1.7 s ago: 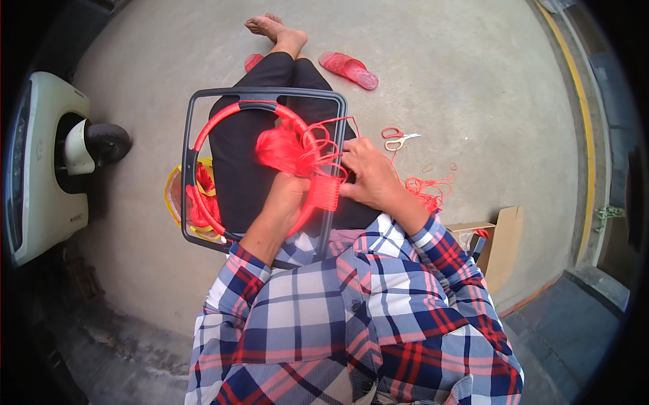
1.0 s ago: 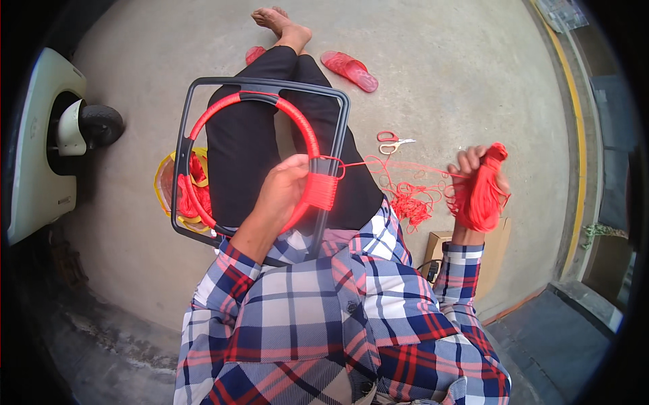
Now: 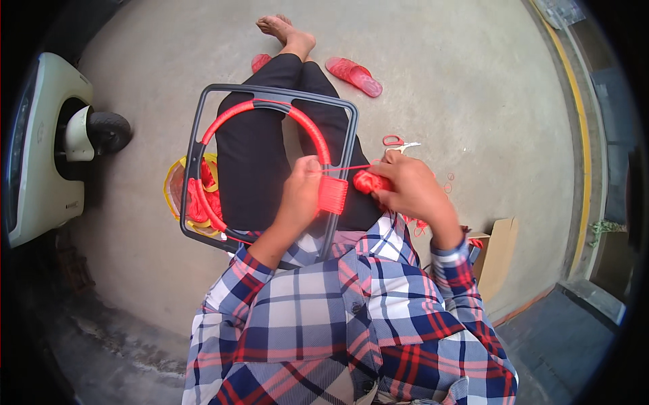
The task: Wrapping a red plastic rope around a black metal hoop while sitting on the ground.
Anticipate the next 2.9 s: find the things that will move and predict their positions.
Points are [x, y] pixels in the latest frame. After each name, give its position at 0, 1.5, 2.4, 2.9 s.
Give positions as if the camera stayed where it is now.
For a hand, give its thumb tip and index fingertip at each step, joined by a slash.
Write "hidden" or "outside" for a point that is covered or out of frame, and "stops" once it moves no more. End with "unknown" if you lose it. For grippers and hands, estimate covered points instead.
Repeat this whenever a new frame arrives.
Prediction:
bundle of red plastic rope: [379, 188] [385, 196] [382, 194] [394, 212]
left hand: [312, 162]/[321, 162] [318, 177]/[338, 162] [317, 171]/[332, 165] [310, 181]/[331, 163]
right hand: [369, 202]/[364, 186] [365, 187]/[357, 177] [363, 191]/[359, 179] [380, 215]/[385, 211]

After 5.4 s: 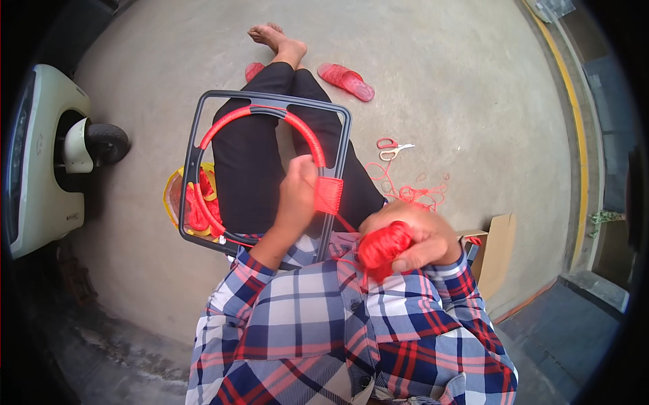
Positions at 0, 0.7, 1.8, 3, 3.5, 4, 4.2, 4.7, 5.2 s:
bundle of red plastic rope: [383, 248] [299, 158] [378, 197] [313, 160] [326, 162] [466, 185] [365, 193] [353, 220] [343, 182]
left hand: [311, 163]/[308, 160] [301, 175]/[307, 165] [310, 174]/[327, 168] [295, 177]/[293, 151] [315, 185]/[322, 170] [310, 178]/[320, 165] [316, 177]/[325, 171] [323, 179]/[305, 155] [299, 159]/[319, 165]
right hand: [398, 274]/[369, 250] [331, 175]/[324, 147] [368, 191]/[364, 188] [324, 161]/[317, 137] [349, 176]/[354, 156] [473, 163]/[468, 156] [350, 185]/[349, 174] [354, 228]/[334, 212] [341, 182]/[333, 156]

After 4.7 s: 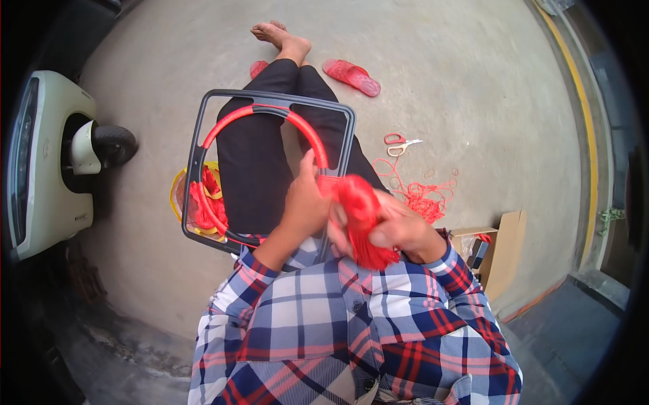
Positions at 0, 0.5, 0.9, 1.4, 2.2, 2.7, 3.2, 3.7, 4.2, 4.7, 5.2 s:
bundle of red plastic rope: [363, 221] [352, 180] [311, 161] [445, 168] [401, 190] [327, 145] [347, 159] [397, 226] [380, 196] [418, 191] [435, 190]
left hand: [330, 177]/[311, 153] [305, 157]/[326, 163] [304, 174]/[313, 167] [315, 174]/[329, 154] [318, 175]/[333, 165] [302, 179]/[305, 152] [321, 180]/[329, 167] [325, 176]/[334, 163] [333, 179]/[332, 169] [328, 177]/[322, 173] [302, 151]/[330, 155]
right hand: [365, 230]/[343, 213] [350, 180]/[341, 154] [325, 179]/[316, 158] [451, 144]/[443, 138] [390, 174]/[390, 174] [341, 149]/[355, 125] [366, 175]/[365, 157] [443, 217]/[411, 201] [374, 181]/[373, 162] [418, 171]/[417, 158] [445, 189]/[434, 168]

